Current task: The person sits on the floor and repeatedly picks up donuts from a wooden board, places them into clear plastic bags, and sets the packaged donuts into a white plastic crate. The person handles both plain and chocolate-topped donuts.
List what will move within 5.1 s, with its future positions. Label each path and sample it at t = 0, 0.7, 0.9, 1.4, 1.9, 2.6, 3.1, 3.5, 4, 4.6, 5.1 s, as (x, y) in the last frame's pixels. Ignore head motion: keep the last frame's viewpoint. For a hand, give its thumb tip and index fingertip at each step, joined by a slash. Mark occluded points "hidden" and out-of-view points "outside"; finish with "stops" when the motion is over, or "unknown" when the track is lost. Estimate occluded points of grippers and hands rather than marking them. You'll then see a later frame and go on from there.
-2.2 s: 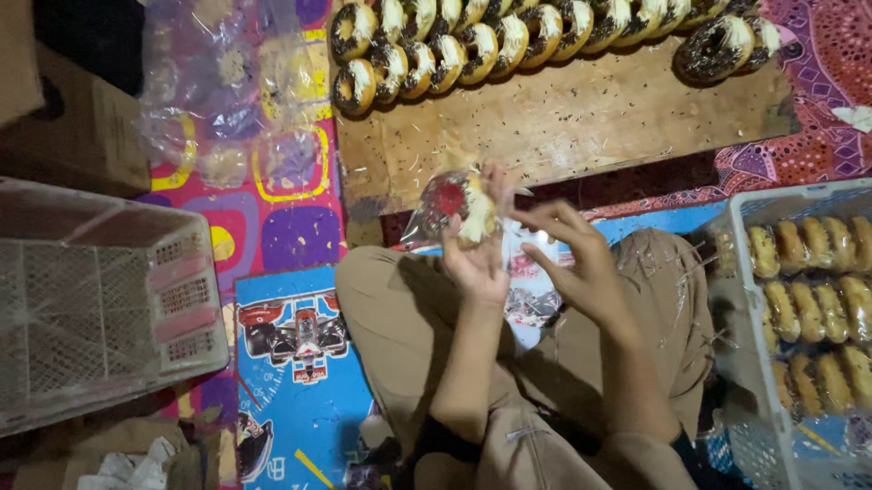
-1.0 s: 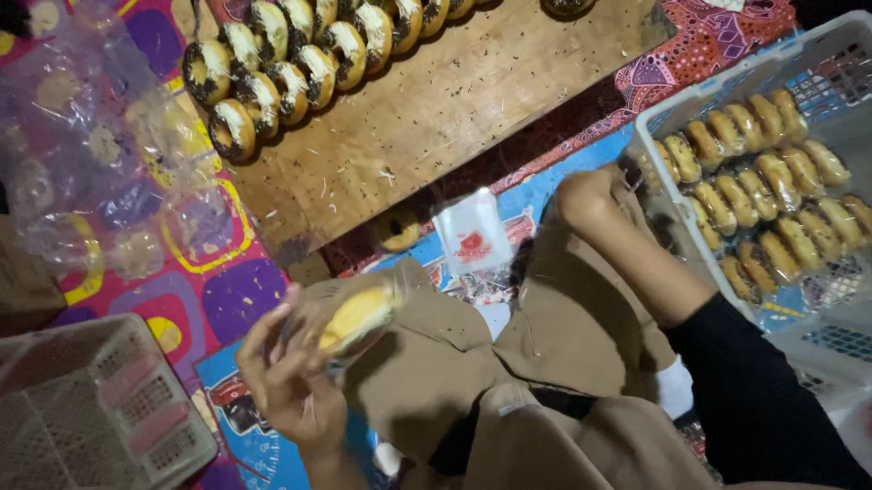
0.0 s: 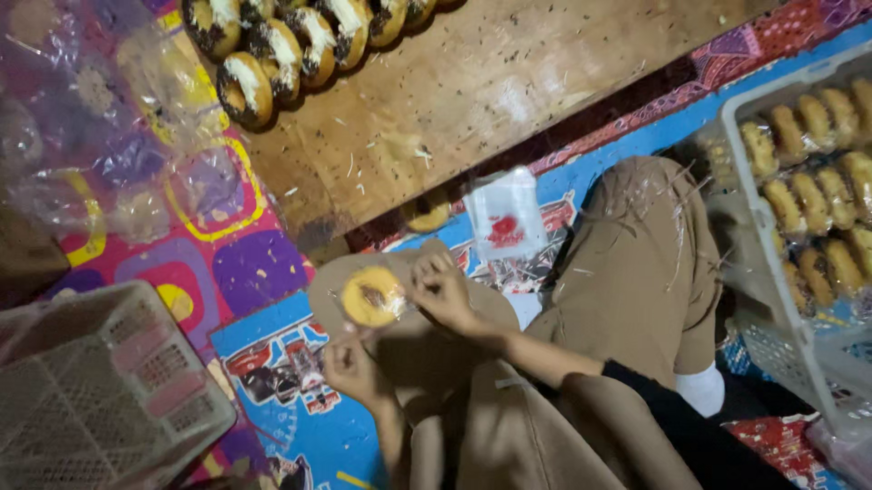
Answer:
chocolate and cream donut in clear bag: (373, 297) (429, 216) stops
chocolate sprinkle and cream donut: outside outside outside outside outside (576, 271) (557, 339) (570, 380) (487, 319) (520, 390) (544, 390)
clear plastic bag with red logo: (504, 218) (511, 198) (532, 196) (603, 154) (418, 209) (463, 223) (462, 291) (456, 313) (464, 322) (513, 393) (539, 411)
left hand: (346, 329)/(349, 336) (448, 221)/(425, 206) (534, 225)/(536, 215) (502, 204)/(498, 131) (366, 229)/(375, 213) (413, 218)/(433, 188) (408, 273)/(416, 214) (438, 279)/(410, 232) (462, 275)/(437, 198) (488, 293)/(496, 269) (514, 360)/(502, 353)
right hand: (402, 294)/(423, 294) (504, 223)/(508, 221) (534, 249)/(526, 237) (545, 248)/(514, 199) outside (551, 265)/(592, 203) (548, 300)/(587, 252) (564, 341)/(600, 278) (513, 307)/(517, 241) (548, 359)/(534, 345) (550, 356)/(537, 351)

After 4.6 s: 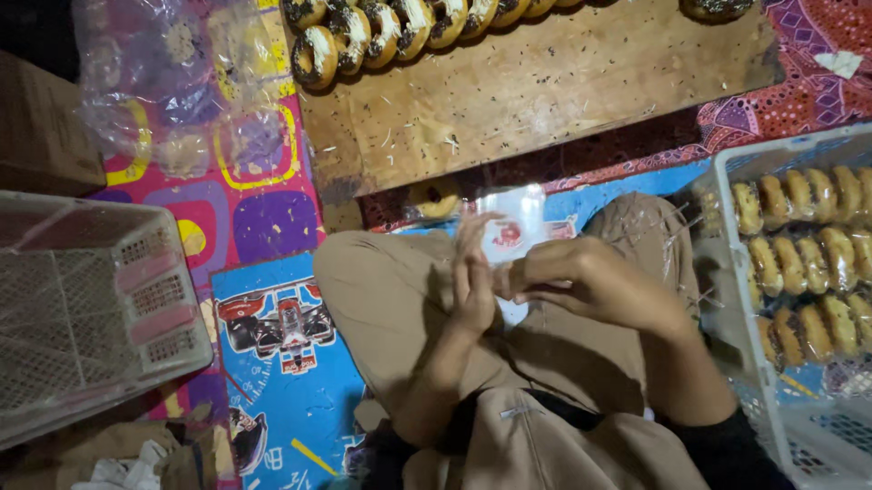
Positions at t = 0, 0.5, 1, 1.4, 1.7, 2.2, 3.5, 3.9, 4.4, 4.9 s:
chocolate sprinkle and cream donut: (505, 280) (531, 229) (463, 243) (377, 255) (373, 223) (421, 219) hidden hidden hidden hidden
chocolate sprinkle and cream donut: (715, 7) hidden hidden hidden hidden hidden (707, 7) (558, 150) (503, 192) (435, 206)
clear plastic bag with red logo: (501, 272) (526, 233) (462, 248) (380, 253) (373, 220) (423, 219) hidden hidden hidden hidden
clear plastic bag with red logo: (511, 222) (511, 222) (511, 222) (511, 222) (511, 222) (506, 229) (481, 121) (474, 146) (460, 194) (428, 203)
left hand: (487, 245)/(499, 217) (503, 272)/(496, 256) (473, 321)/(478, 293) (337, 239)/(339, 237) (331, 209)/(327, 212) (395, 231)/(389, 240) (402, 155)/(411, 159) (427, 169)/(445, 147) (433, 208)/(428, 161) (439, 208)/(464, 152)
right hand: (529, 302)/(519, 288) (532, 286)/(523, 272) (511, 305)/(500, 287) (559, 218)/(543, 174) (401, 204)/(413, 210) (522, 222)/(523, 211) (691, 56)/(716, 17) (545, 220)/(570, 172) (495, 233)/(523, 182) (488, 235)/(492, 181)

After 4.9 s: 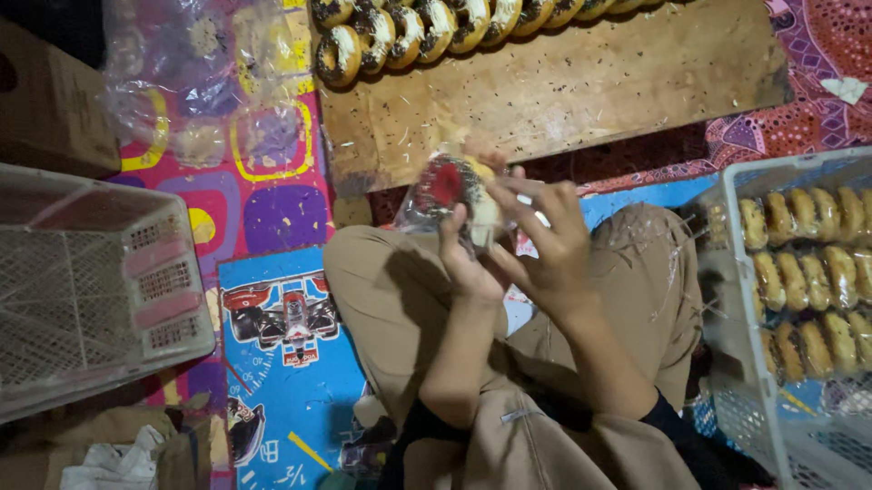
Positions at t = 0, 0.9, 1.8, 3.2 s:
chocolate sprinkle and cream donut: (456, 199) (514, 306) (425, 254) (477, 259)
clear plastic bag with red logo: (448, 199) (509, 304) (426, 244) (512, 244)
left hand: (455, 208)/(481, 155) (508, 293)/(485, 273) (409, 277)/(403, 268) (464, 242)/(475, 242)
right hand: (502, 237)/(509, 183) (525, 274)/(534, 256) (562, 222)/(551, 185) (477, 264)/(480, 242)

